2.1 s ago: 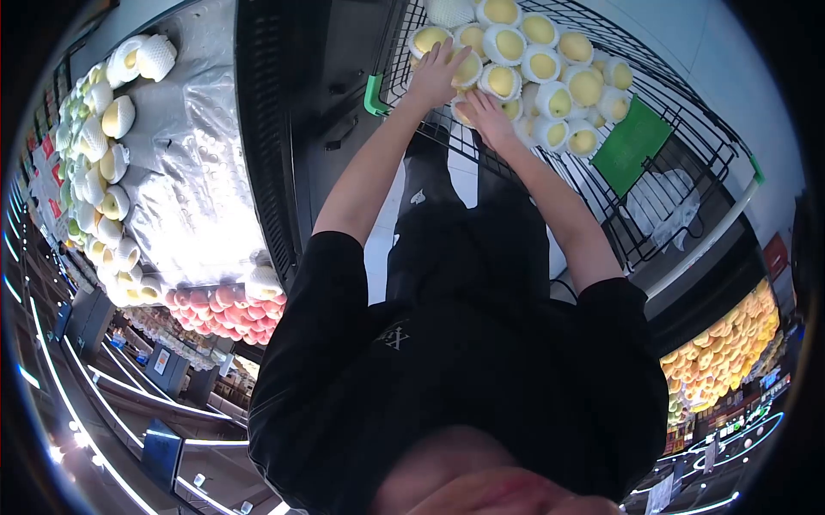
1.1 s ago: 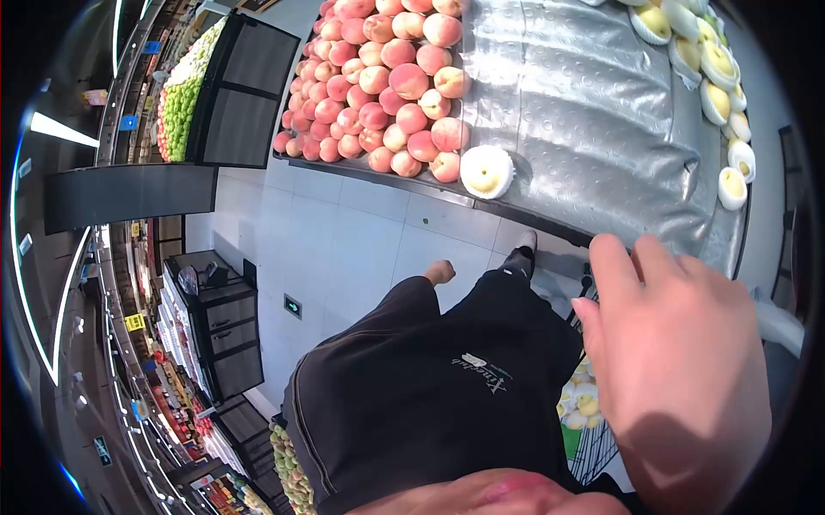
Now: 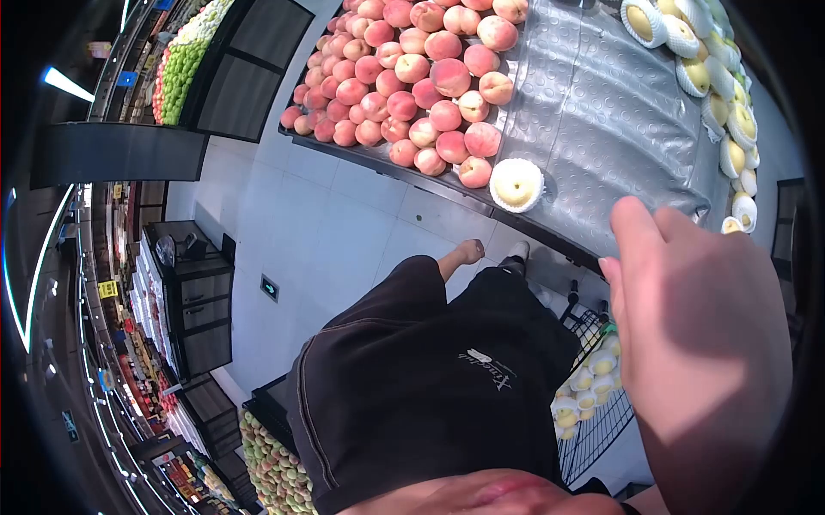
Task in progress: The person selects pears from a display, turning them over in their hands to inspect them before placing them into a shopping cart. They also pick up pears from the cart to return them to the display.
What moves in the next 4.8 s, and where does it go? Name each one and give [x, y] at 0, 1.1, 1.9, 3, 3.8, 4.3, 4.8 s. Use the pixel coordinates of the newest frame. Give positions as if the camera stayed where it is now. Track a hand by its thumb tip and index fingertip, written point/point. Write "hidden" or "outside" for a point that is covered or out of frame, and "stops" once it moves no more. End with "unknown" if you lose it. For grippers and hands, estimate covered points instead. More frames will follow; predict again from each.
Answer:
left hand: [483, 255]/[482, 252] [476, 298]/[474, 295] [481, 294]/[477, 291] [483, 280]/[482, 277] [485, 266]/[483, 263] [483, 254]/[481, 252] [462, 274]/[463, 274]
right hand: [631, 269]/[646, 248] [598, 407]/[608, 390] [597, 383]/[607, 366] [601, 440]/[604, 420] [675, 316]/[672, 314] [638, 289]/[640, 295] [555, 413]/[553, 414]

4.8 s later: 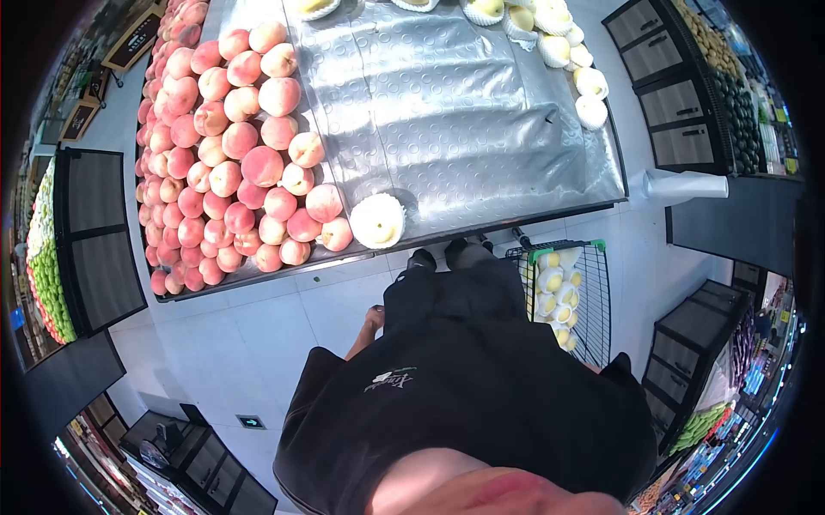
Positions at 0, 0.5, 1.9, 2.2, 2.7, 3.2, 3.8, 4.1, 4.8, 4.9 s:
left hand: [386, 307]/[386, 306] [384, 298]/[385, 296] [396, 275]/[393, 274] [401, 275]/[397, 274] [402, 300]/[397, 298] [400, 301]/[396, 300] [392, 290]/[392, 289] [421, 281]/[410, 273] [582, 132]/[575, 119] [582, 93]/[572, 75]
right hand: [546, 350]/[546, 351] [536, 329]/[534, 329] [527, 278]/[528, 275] [505, 261]/[499, 255] [449, 334]/[453, 324] [433, 358]/[442, 348] [549, 234]/[550, 225] [594, 178]/[591, 170] [579, 108]/[607, 106] [579, 107]/[607, 105]

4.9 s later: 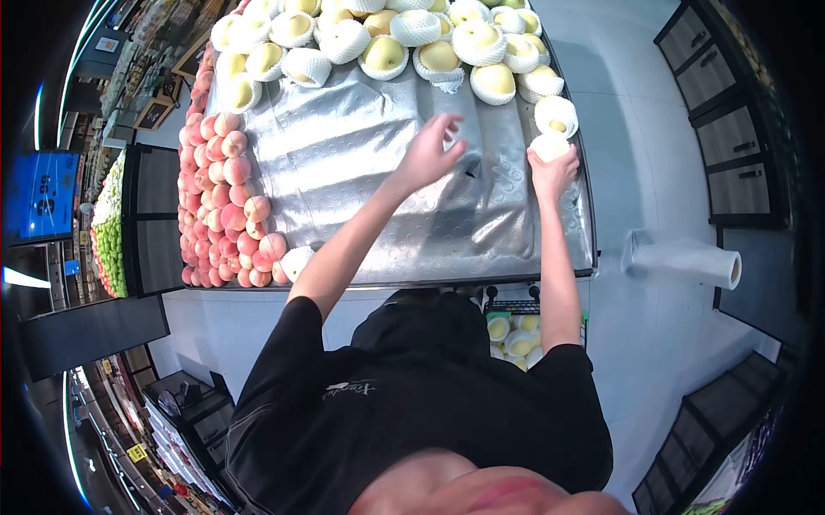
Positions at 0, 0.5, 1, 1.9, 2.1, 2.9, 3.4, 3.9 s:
pale yellow pear in white foam net: [549, 148] [551, 150] [554, 153] [310, 222] [305, 234] [300, 292] [452, 371] [518, 396]
large yellow-green pear in white foam net: [478, 42] [486, 38] [480, 46] [274, 219] [260, 231] [268, 249] [410, 327] [519, 368]
left hand: [468, 144]/[461, 121] [506, 56]/[465, 17] [496, 66]/[452, 23] [234, 236]/[279, 193] [218, 254]/[268, 207] [297, 278]/[230, 231] [402, 354]/[412, 287] [512, 383]/[531, 355]
right hand: [530, 151]/[574, 145] [534, 154]/[573, 145] [541, 151]/[575, 153] [344, 211]/[291, 203] [335, 227]/[298, 206] [303, 311]/[337, 258] [469, 388]/[469, 354] [517, 393]/[527, 392]

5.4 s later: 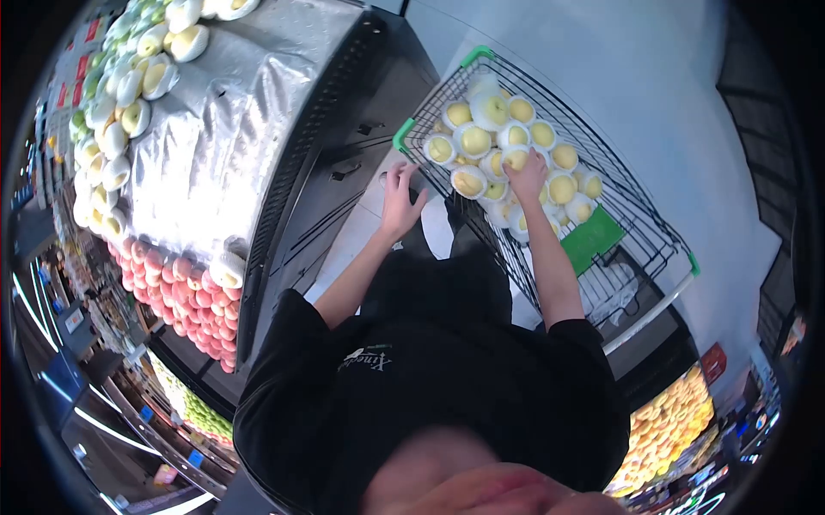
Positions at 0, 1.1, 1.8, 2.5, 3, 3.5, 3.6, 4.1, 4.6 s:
left hand: [426, 192]/[415, 166] [345, 301]/[349, 302] [356, 295]/[360, 293] [351, 299]/[355, 298] [363, 296]/[364, 294] [358, 296]/[360, 294] [360, 291]/[363, 290] [344, 251]/[342, 249] [344, 257]/[340, 253]
right hand: [505, 166]/[535, 148] [414, 172]/[426, 150] [229, 295]/[209, 277] [224, 285]/[202, 267] [233, 291]/[206, 274] [343, 246]/[337, 226] [393, 227]/[391, 209] [489, 218]/[497, 203] [515, 173]/[516, 142]

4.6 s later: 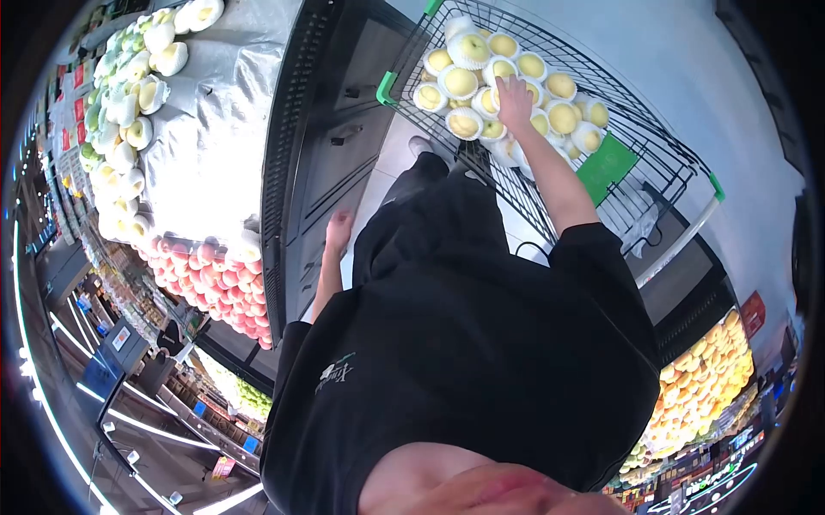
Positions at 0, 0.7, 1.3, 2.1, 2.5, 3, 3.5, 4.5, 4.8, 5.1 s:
pale yellow pear in white foam net: [512, 91] [544, 93] [516, 147] [509, 112] [401, 103] [208, 232] [190, 297] [198, 311] [208, 295] [221, 266]
large yellow-green pear in white foam net: [469, 50] [469, 50] [476, 45] [434, 60] [329, 109] [239, 204] [222, 269] [219, 294] [228, 282] [241, 265]
left hand: [351, 215]/[348, 212] [360, 166]/[357, 160] [473, 62]/[479, 29] [372, 43]/[424, 36] [218, 196]/[279, 117] [197, 295]/[186, 264] [210, 341]/[185, 324] [222, 337]/[198, 350] [224, 324]/[203, 329] [230, 305]/[209, 300]
right hand: [506, 107]/[499, 75] [583, 99]/[531, 68] [545, 150]/[514, 131] [549, 117]/[501, 91] [461, 93]/[344, 83] [201, 223]/[182, 248] [206, 319]/[167, 291] [214, 324]/[180, 317] [218, 317]/[192, 293] [224, 291]/[203, 261]

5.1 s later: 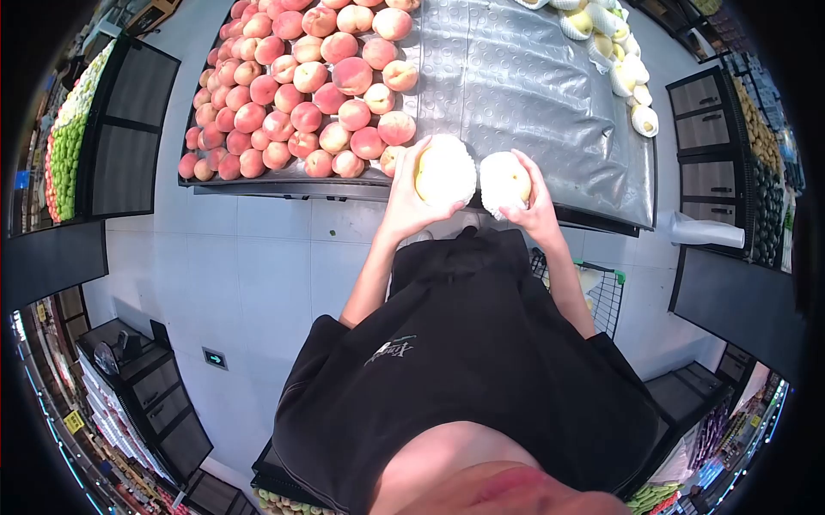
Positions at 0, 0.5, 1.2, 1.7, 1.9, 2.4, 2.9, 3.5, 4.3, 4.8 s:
pale yellow pear in white foam net: [505, 183] [546, 133] [438, 63] [440, 69] stops
large yellow-green pear in white foam net: [443, 173] [454, 107] [446, 111] stops
left hand: [462, 208]/[428, 139] [478, 124]/[446, 80] [476, 130]/[439, 95] [446, 203]/[424, 182] [435, 214]/[428, 198] [479, 202]/[483, 191] [498, 227]/[500, 218] [535, 259]/[538, 253] [569, 301]/[584, 306] [566, 301]/[580, 304]
right hand: [500, 208]/[515, 153] [552, 147]/[559, 111] [450, 82]/[432, 43] [456, 87]/[430, 42] [482, 80]/[477, 37] [463, 123]/[468, 113] [460, 79]/[455, 70] [584, 246]/[574, 236] [564, 331]/[581, 331] [562, 324]/[578, 329]

